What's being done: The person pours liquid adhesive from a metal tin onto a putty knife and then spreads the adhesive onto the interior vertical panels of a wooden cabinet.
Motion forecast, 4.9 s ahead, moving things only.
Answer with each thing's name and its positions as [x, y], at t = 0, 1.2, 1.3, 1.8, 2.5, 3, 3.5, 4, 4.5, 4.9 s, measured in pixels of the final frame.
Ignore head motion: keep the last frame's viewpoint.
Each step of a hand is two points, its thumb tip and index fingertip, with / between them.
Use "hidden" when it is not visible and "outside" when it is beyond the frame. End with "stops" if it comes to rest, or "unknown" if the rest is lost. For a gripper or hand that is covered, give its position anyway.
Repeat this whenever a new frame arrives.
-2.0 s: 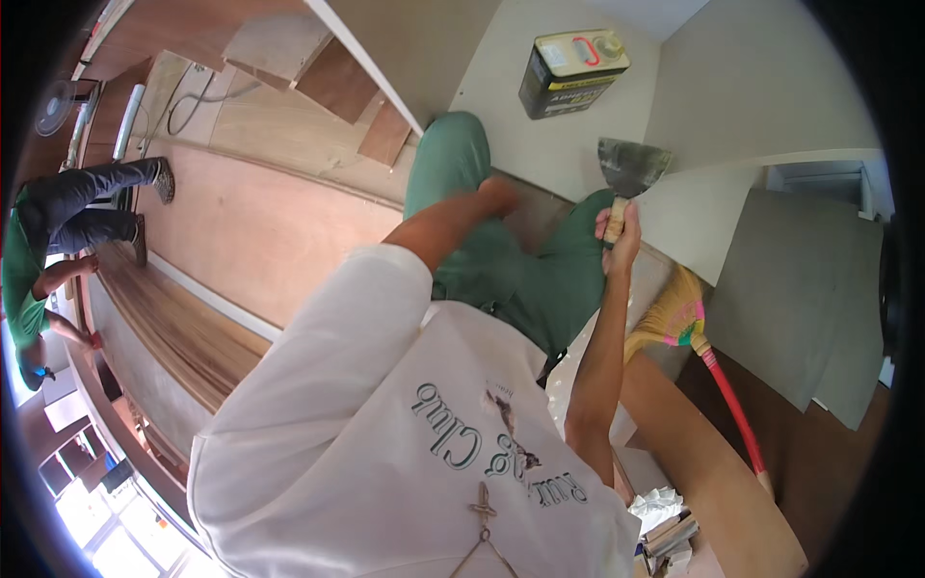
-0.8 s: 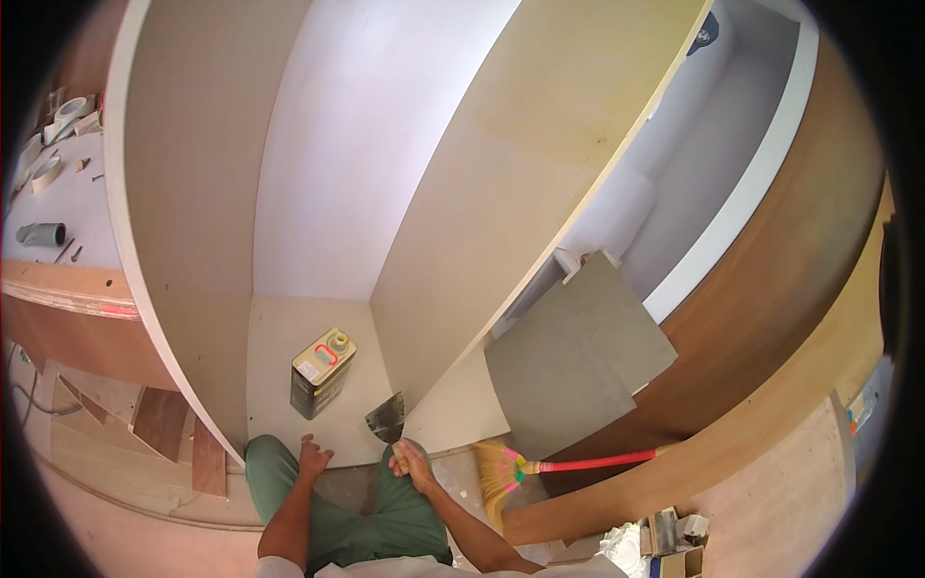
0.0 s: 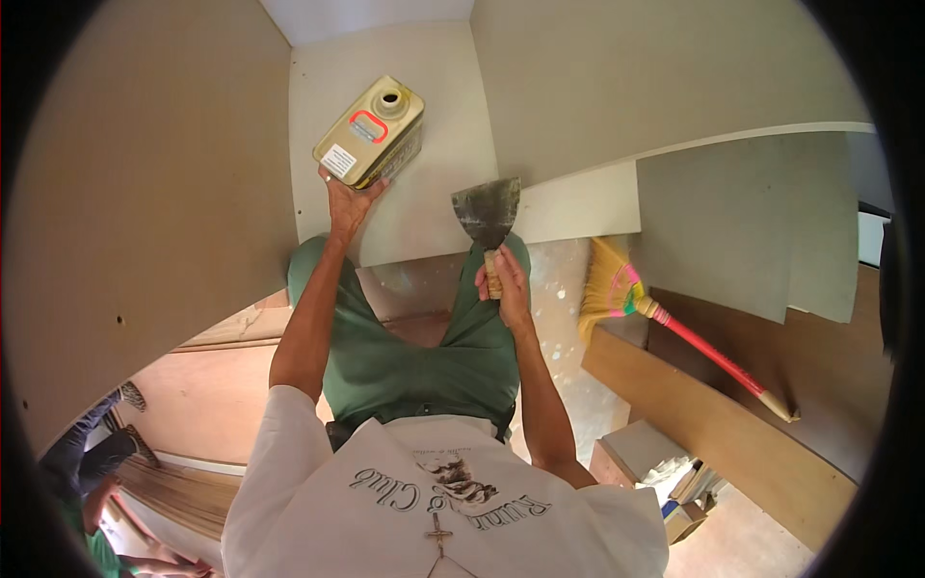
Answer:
rectangular metal adhesive tin: [370, 134] [399, 178] [406, 180] [415, 169] [407, 162] [412, 160] [412, 162] [411, 163] stops
putty knife with wooden handle: [488, 228] [489, 237] [489, 234] [478, 211] [467, 206] stops
left hand: [389, 181]/[342, 152] [336, 203]/[342, 147] [338, 200]/[347, 145] [336, 179]/[361, 129] [330, 161]/[364, 119] [335, 159]/[367, 120] [336, 161]/[366, 122] [335, 163]/[365, 119] [337, 165]/[367, 125] [332, 165]/[365, 128]
right hand: [503, 255]/[488, 248] [513, 248]/[508, 261] [510, 245]/[504, 255] [494, 221]/[494, 235] [485, 209]/[484, 223] stops

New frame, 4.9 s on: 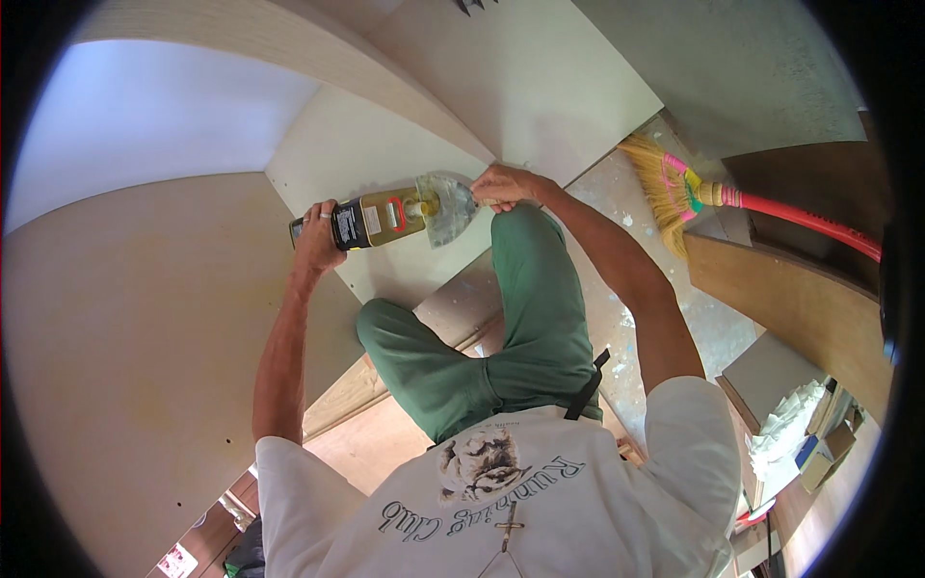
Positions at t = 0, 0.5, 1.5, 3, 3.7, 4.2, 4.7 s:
rectangular metal adhesive tin: [369, 220] [367, 227] [368, 225] [384, 205] stops
putty knife with wooden handle: [460, 204] [458, 204] [443, 188] hidden hidden hidden hidden
left hand: [336, 246]/[336, 204] [335, 251]/[332, 210] [373, 272]/[332, 238] [413, 244]/[360, 236] [414, 244]/[361, 233] stops
right hand: [476, 198]/[488, 208] [476, 198]/[492, 208] [467, 186]/[468, 190] unknown

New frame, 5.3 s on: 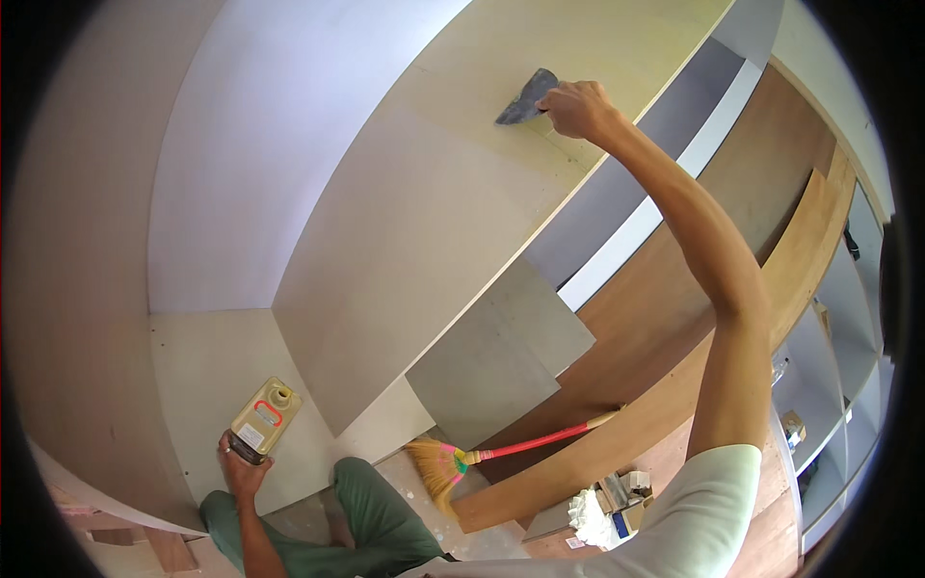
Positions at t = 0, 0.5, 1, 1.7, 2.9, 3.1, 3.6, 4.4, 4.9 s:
putty knife with wooden handle: [536, 98] [620, 143] [469, 88] [375, 120] [377, 124] [397, 131] [445, 167] [384, 142] [465, 199]
right hand: [566, 112]/[550, 111] [656, 164]/[637, 156] [507, 106]/[488, 102] [381, 141]/[383, 141] [379, 154]/[377, 149] [406, 161]/[404, 160] [460, 202]/[457, 198] [379, 166]/[379, 163] [489, 231]/[483, 227]

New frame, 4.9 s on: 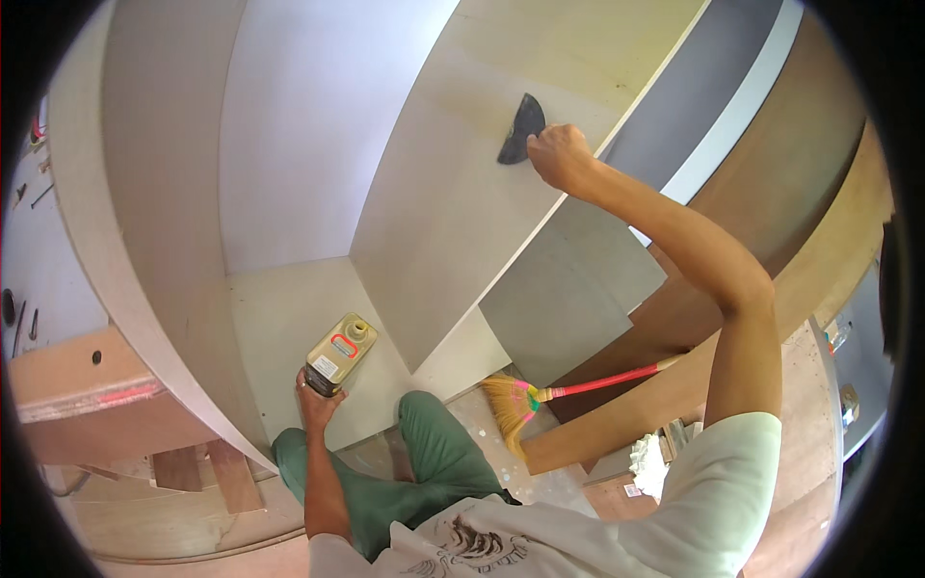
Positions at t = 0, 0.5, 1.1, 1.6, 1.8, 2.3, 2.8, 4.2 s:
putty knife with wooden handle: [528, 133] [604, 186] [614, 187] [561, 154] [623, 206] [553, 303] [518, 294] [620, 149]
left hand: [347, 393]/[308, 367] [347, 393]/[310, 368] [347, 394]/[310, 369] [344, 394]/[307, 369] [349, 395]/[314, 369] [334, 410]/[299, 383] [342, 431]/[308, 406] [346, 420]/[314, 404]
right hand: [554, 162]/[549, 159] [643, 222]/[617, 190] [645, 212]/[619, 184] [598, 183]/[575, 158] [657, 242]/[637, 213] [579, 341]/[562, 319] [540, 327]/[522, 305] [660, 188]/[639, 157]

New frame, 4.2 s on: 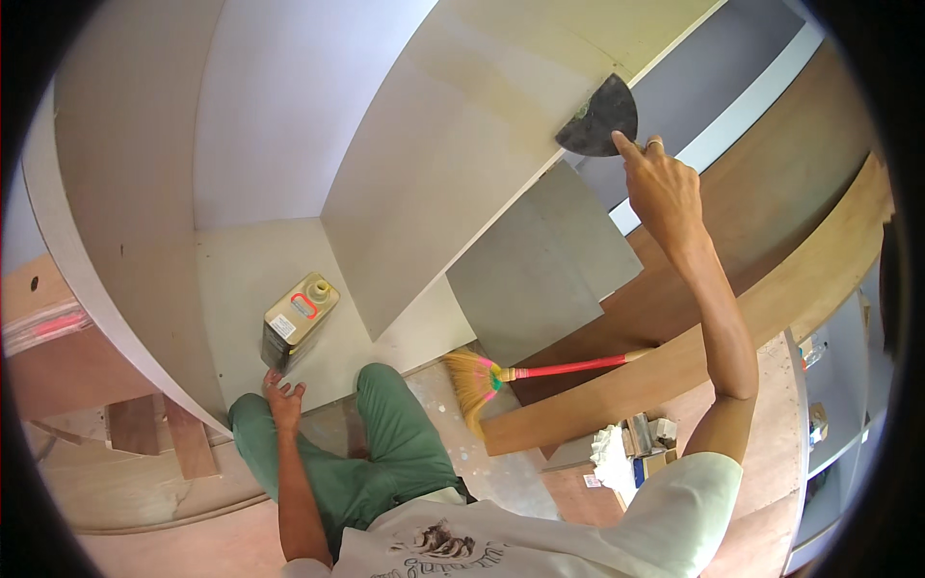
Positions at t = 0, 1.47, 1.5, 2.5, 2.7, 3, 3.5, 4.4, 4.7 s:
putty knife with wooden handle: [607, 126] [386, 307] [379, 312] [358, 343] stops
left hand: [303, 386]/[272, 368] [302, 403]/[286, 380] [299, 406]/[284, 382] [281, 440]/[241, 419] [281, 427]/[254, 402] stops
right hand: [644, 169]/[625, 136] [395, 333]/[388, 313] [391, 340]/[385, 320] [370, 369]/[367, 352] stops

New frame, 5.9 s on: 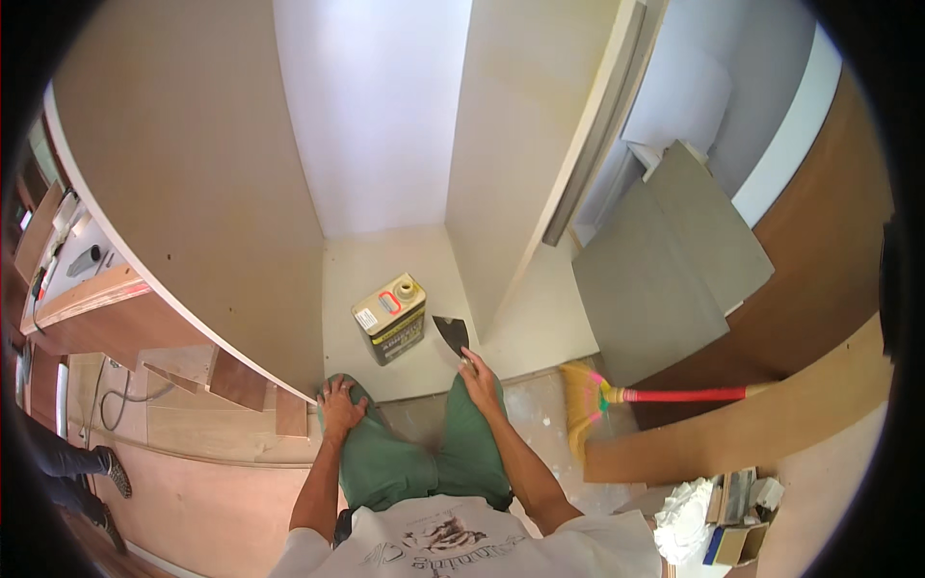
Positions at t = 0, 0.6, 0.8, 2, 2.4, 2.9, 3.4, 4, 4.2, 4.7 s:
rectangular metal adhesive tin: [390, 318] [390, 318] [390, 318] [390, 318] [390, 318] [390, 318] [390, 318] [389, 302] [408, 293] [396, 297]
putty knife with wooden handle: [455, 340] [459, 341] [457, 339] [457, 339] [462, 336] [468, 319] [470, 340] [466, 343] [469, 347] [459, 344]
left hand: [366, 402]/[354, 384] [364, 402]/[352, 383] [363, 401]/[351, 382] [365, 400]/[354, 383] [366, 400]/[355, 383] [374, 384]/[359, 365] [384, 373]/[351, 337] [378, 342]/[371, 310] [382, 327]/[376, 290] [367, 329]/[361, 290]
right hand: [461, 365]/[465, 347] [461, 366]/[465, 348] [459, 365]/[463, 347] [461, 365]/[466, 348] [464, 362]/[471, 343] [465, 346]/[472, 332] [474, 359]/[467, 357] [477, 360]/[466, 363] stops

